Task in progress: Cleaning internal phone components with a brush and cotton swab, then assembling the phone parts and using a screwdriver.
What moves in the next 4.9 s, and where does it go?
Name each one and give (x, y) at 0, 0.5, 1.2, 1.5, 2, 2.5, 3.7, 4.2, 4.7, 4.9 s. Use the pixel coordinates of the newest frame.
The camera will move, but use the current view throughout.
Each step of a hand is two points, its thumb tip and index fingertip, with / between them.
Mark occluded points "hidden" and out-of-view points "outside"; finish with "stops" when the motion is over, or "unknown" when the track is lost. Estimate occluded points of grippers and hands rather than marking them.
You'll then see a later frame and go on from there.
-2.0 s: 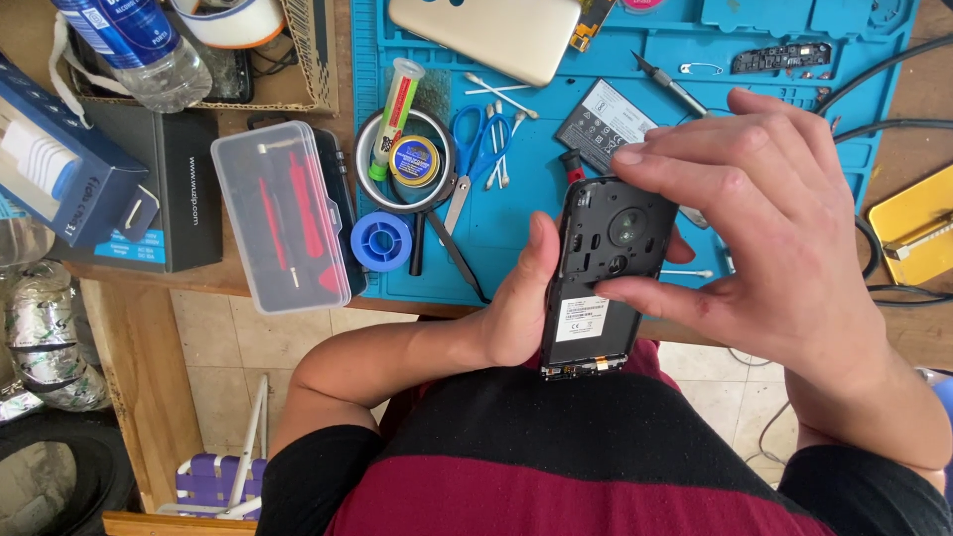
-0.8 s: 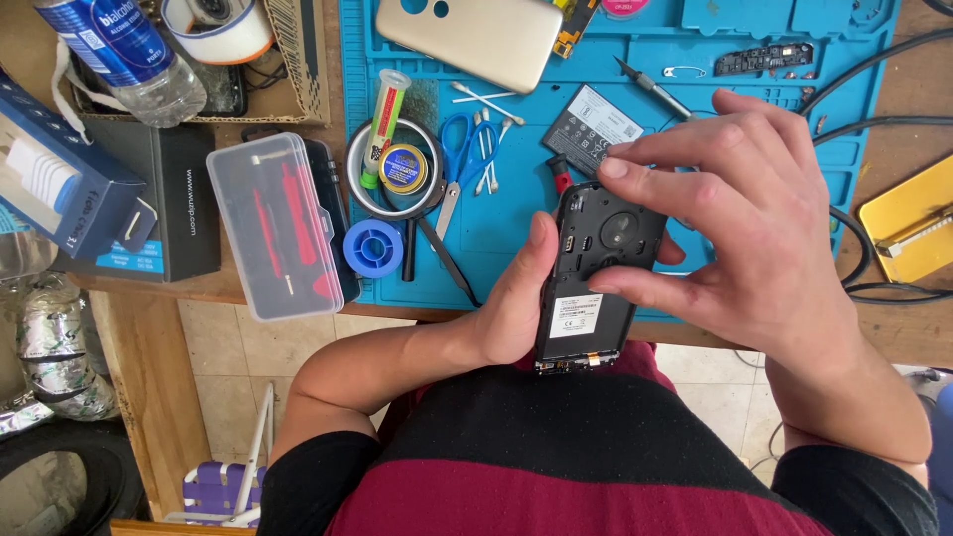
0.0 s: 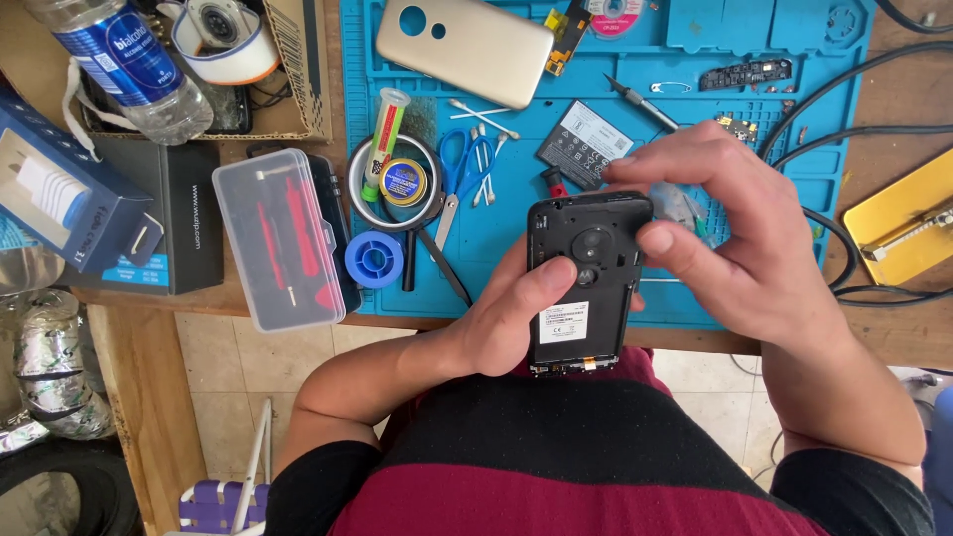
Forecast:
black phone body without back cover: (584, 283) (584, 282) (584, 254) (582, 241) (586, 244) (577, 248) (585, 253) (597, 249) (606, 286) (605, 284)
left hand: (569, 263)/(629, 217) (569, 259)/(592, 224) (574, 253)/(586, 219) (569, 246)/(587, 199) (568, 244)/(591, 185) (552, 231)/(575, 207) (554, 239)/(590, 188) (567, 266)/(597, 220) (596, 304)/(608, 252) (583, 297)/(601, 254)
right hand: (646, 235)/(625, 173) (625, 236)/(647, 195) (627, 215)/(657, 187) (591, 261)/(591, 222) (606, 258)/(588, 233) (650, 232)/(594, 248) (620, 261)/(622, 263) (619, 282)/(610, 240) (615, 303)/(612, 268) (611, 309)/(610, 267)

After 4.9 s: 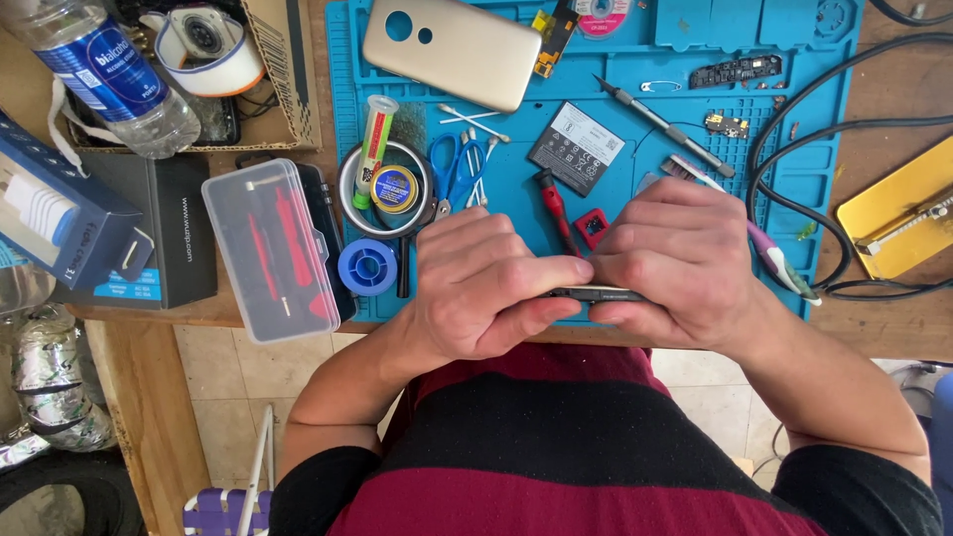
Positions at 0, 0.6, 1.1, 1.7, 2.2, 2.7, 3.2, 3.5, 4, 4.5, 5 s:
black phone body without back cover: (594, 295) (592, 269) (578, 248) (573, 247) (575, 251) (567, 278) (567, 299) (562, 300) (570, 270) (569, 242) (444, 171)
left hand: (571, 310)/(590, 265) (563, 258)/(555, 252) (538, 234)/(512, 264) (552, 244)/(537, 279) (541, 246)/(548, 276) (531, 245)/(529, 268) (551, 245)/(518, 281) (557, 242)/(515, 279) (551, 228)/(520, 272) (547, 227)/(533, 263) (401, 205)/(426, 153)
right hand: (599, 320)/(600, 277) (645, 245)/(646, 253) (615, 218)/(630, 274) (599, 228)/(608, 274) (610, 233)/(606, 281) (604, 244)/(621, 288) (600, 223)/(620, 274) (583, 233)/(610, 272) (626, 193)/(621, 251) (603, 218)/(579, 251) (623, 244)/(649, 246)

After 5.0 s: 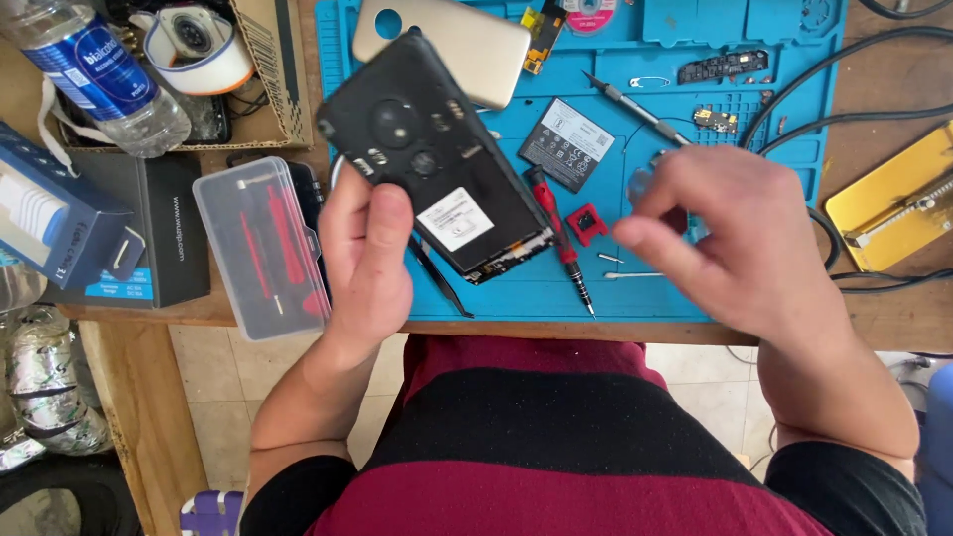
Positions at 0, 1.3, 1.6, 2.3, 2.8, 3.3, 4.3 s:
black phone body without back cover: (435, 161) (518, 245) (527, 244) stops
red and black screwdriver: (560, 235) (838, 270) (819, 282) (753, 318) (708, 280) (708, 269) (737, 283)
black curved tweezers: (438, 277) (438, 277) (438, 277) (438, 277) (438, 277) (452, 291) (479, 317)
pink and white toothbrush: (740, 211) (740, 211) (740, 211) (740, 211) (740, 211) (707, 177) (699, 189)
left hand: (392, 194)/(416, 143) (498, 233)/(492, 170) (499, 225)/(505, 168) (590, 244)/(574, 212) (591, 234)/(576, 204) (502, 268)/(519, 280) (464, 286)/(467, 298)
right hand: (615, 230)/(642, 233) (727, 256)/(762, 250) (697, 275)/(724, 265) (715, 263)/(705, 251) (688, 230)/(713, 230) (680, 222)/(728, 221) (691, 240)/(744, 233)

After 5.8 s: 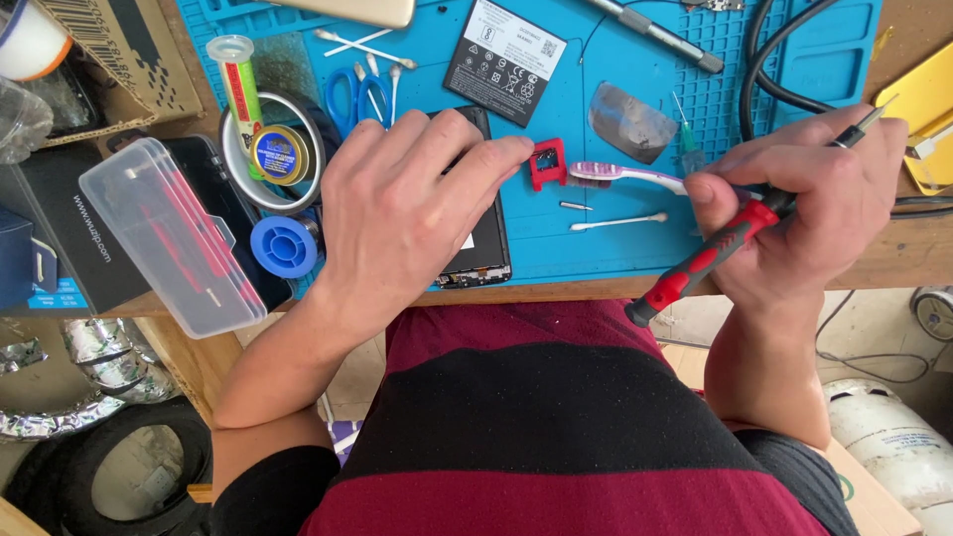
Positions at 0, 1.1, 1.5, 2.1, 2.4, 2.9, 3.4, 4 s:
red and black screwdriver: (730, 238) (726, 239) (726, 239) (727, 236) (728, 236) (735, 238) (748, 236) (749, 234)
black curved tweezers: hidden hidden hidden (528, 148) (528, 147) (526, 136) (501, 108) (501, 103)
left hand: (521, 141)/(517, 146) (515, 136)/(512, 135) (526, 141)/(523, 140) (521, 139)/(516, 135) (511, 128)/(515, 130) (490, 93)/(520, 113) (510, 63)/(528, 103) (528, 64)/(535, 104)
right hand: (695, 184)/(740, 164) (696, 181)/(734, 162) (697, 177)/(733, 163) (695, 180)/(732, 162) (696, 179)/(733, 162) (698, 180)/(734, 162) (695, 185)/(722, 169) (695, 187)/(717, 170)

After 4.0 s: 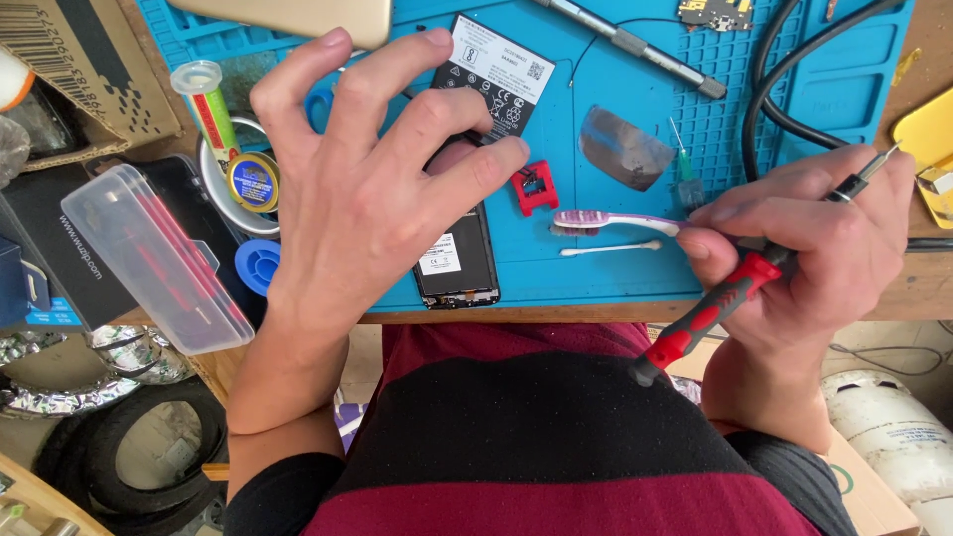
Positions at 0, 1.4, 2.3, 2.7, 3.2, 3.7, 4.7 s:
red and black screwdriver: (740, 286) (846, 317) (719, 339) (715, 336) (707, 337) (722, 328) (618, 372)
black curved tweezers: (479, 140) (483, 246) (430, 264) (433, 264) (432, 262) (367, 237) (276, 309)
pink and white toothbrush: (666, 226) (668, 215) (627, 215) stops
left hand: (507, 101)/(514, 145) (416, 210)/(486, 203) (362, 239)/(438, 237) (352, 238)/(442, 236) (355, 239)/(439, 232) (312, 255)/(383, 200) (375, 326)/(357, 287)
right hand: (685, 234)/(711, 210) (817, 320)/(840, 260) (617, 353)/(658, 296) (616, 345)/(654, 292) (605, 341)/(646, 291) (625, 334)/(677, 277) (553, 390)/(580, 318)

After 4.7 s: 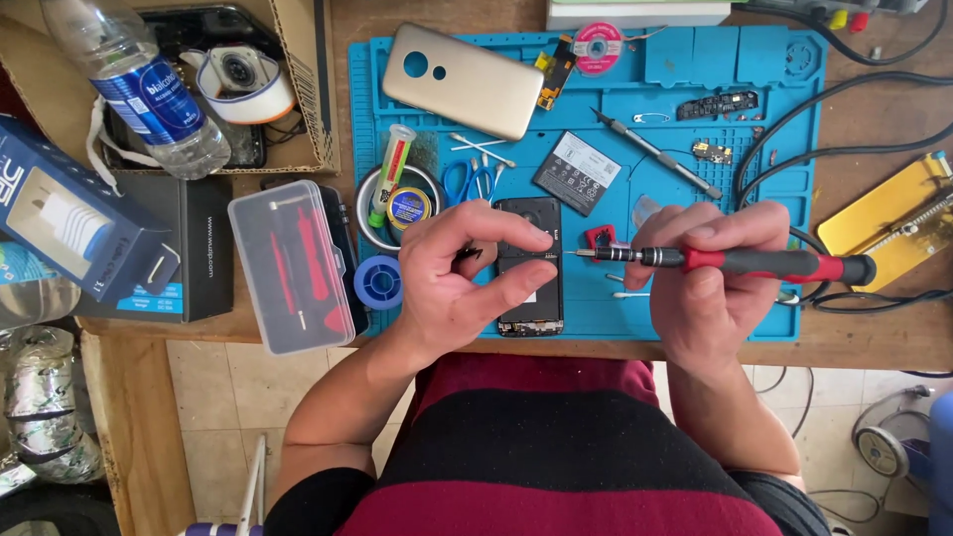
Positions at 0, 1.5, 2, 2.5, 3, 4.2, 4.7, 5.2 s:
red and black screwdriver: (737, 262) (746, 283) (713, 277) (661, 275) (660, 248) (684, 172) (672, 178) (668, 179)
black curved tweezers: (471, 255) (487, 271) (493, 263) (484, 259) (463, 242) (553, 253) stops
left hand: (547, 268)/(536, 242) (562, 275)/(553, 261) (576, 303)/(564, 249) (570, 289)/(560, 257) (530, 260)/(516, 218) (538, 244)/(521, 259) stops
right hand: (701, 273)/(702, 247) (702, 297)/(709, 262) (690, 296)/(685, 265) (677, 295)/(652, 253) (729, 264)/(729, 238) (697, 177)/(727, 148) (687, 182)/(717, 154) (679, 187)/(713, 153)

